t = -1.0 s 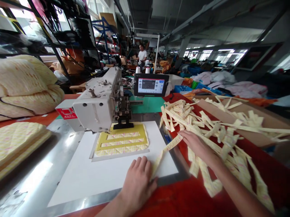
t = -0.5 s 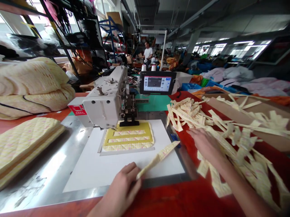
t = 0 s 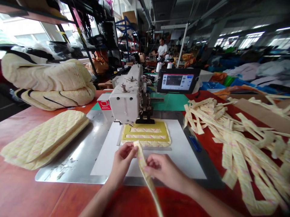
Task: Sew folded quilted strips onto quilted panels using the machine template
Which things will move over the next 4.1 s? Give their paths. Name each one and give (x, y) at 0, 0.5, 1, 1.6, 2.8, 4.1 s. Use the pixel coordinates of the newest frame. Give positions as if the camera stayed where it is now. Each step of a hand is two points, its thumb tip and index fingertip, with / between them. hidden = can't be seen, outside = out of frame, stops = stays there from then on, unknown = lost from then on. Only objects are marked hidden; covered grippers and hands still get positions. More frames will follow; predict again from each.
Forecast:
yellow quilted strip: (147, 175) (141, 179) (148, 180) (150, 182) (152, 131) (152, 130)
left hand: (138, 146)/(138, 148) (141, 150)/(141, 148) (142, 152)/(142, 154) (143, 153)/(139, 154) (114, 152)/(115, 150) (129, 136)/(134, 131)
right hand: (142, 169)/(144, 171) (142, 150)/(144, 149) (145, 152)/(145, 153) (143, 151)/(144, 155) (134, 131)/(131, 134) (140, 135)/(135, 130)

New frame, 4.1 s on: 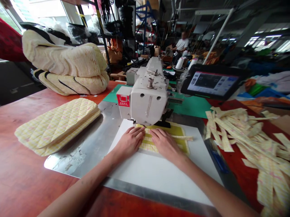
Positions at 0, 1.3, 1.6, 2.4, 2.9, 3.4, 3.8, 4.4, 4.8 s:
yellow quilted strip: (169, 136) (167, 135) (170, 138) (157, 133) (134, 131) stops
left hand: (142, 138)/(147, 134) (140, 136)/(142, 136) (143, 140)/(145, 140) (152, 167)/(145, 181) (144, 141)/(148, 134) (139, 135)/(138, 136) (140, 136)/(139, 138) (142, 137)/(140, 138) (156, 146)/(155, 148)
right hand: (154, 139)/(148, 132) (154, 137)/(148, 132) (158, 140)/(151, 135) (173, 137)/(168, 138) (148, 136)/(148, 135) (142, 137)/(142, 134) (144, 137)/(142, 138) (144, 136)/(143, 137) (170, 121)/(166, 126)

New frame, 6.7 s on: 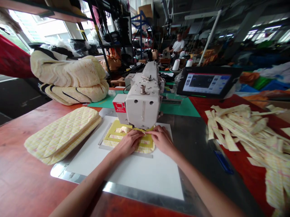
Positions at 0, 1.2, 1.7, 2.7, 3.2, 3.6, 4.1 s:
yellow quilted strip: (126, 130) (129, 129) (126, 127) (160, 132) (160, 132) (160, 132) (214, 135)
yellow quilted panel: (129, 137) (129, 137) (129, 137) (129, 137) (129, 137) (162, 143) (204, 145)
left hand: (138, 138)/(146, 136) (139, 138)/(144, 136) (136, 135)/(140, 134) (133, 149)/(134, 154) (129, 164)/(129, 173) (135, 166)/(136, 165) (141, 177)/(140, 194)
right hand: (153, 134)/(146, 132) (157, 138)/(149, 135) (152, 137)/(146, 137) (166, 142)/(164, 140) (191, 150)/(190, 151) (193, 151)/(193, 154) (229, 131)/(231, 130)

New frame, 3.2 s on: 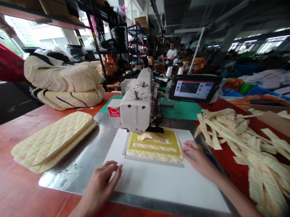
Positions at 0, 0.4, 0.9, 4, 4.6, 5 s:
yellow quilted strip: (151, 136) (151, 136) (200, 136) hidden hidden hidden
yellow quilted panel: (154, 145) (156, 146) (192, 145) hidden hidden hidden
yellow quilted panel: (54, 137) (54, 137) (54, 137) (157, 180) (156, 147) (155, 146)
left hand: (122, 168)/(123, 178) (129, 170)/(129, 169) (133, 180)/(132, 197) (132, 209)/(139, 201) (133, 156)/(137, 153) (133, 157)/(135, 155)
right hand: (183, 152)/(183, 153) (185, 153)/(186, 156) (215, 133)/(217, 132) unknown

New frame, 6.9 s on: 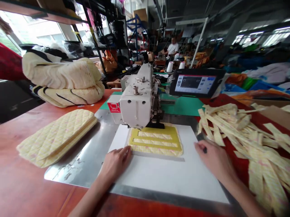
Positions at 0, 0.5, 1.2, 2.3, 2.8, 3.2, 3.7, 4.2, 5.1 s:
yellow quilted strip: hidden hidden hidden hidden (215, 123) (152, 170) (157, 190) (163, 195) (171, 189)
left hand: (130, 151)/(131, 150) (129, 151)/(131, 151) (129, 152)/(131, 151) (130, 153)/(131, 150) (139, 165)/(141, 164) (154, 146)/(156, 143) (155, 158)/(155, 154) (155, 161)/(155, 164) (151, 162)/(145, 164)
right hand: (196, 144)/(199, 149) (183, 152)/(184, 154) (185, 153)/(185, 154) (200, 139)/(199, 137) (219, 130)/(215, 130) unknown

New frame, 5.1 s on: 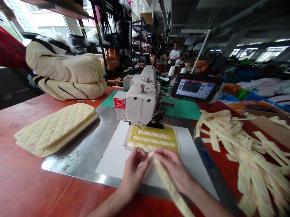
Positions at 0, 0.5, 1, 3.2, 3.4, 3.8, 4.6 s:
yellow quilted strip: (168, 183) (161, 135) (158, 137) hidden hidden hidden (129, 129)
left hand: (151, 158)/(145, 159) (133, 160)/(135, 158) (134, 141)/(138, 136) unknown
right hand: (155, 153)/(154, 155) (143, 134)/(140, 137) (143, 137)/(137, 137) unknown

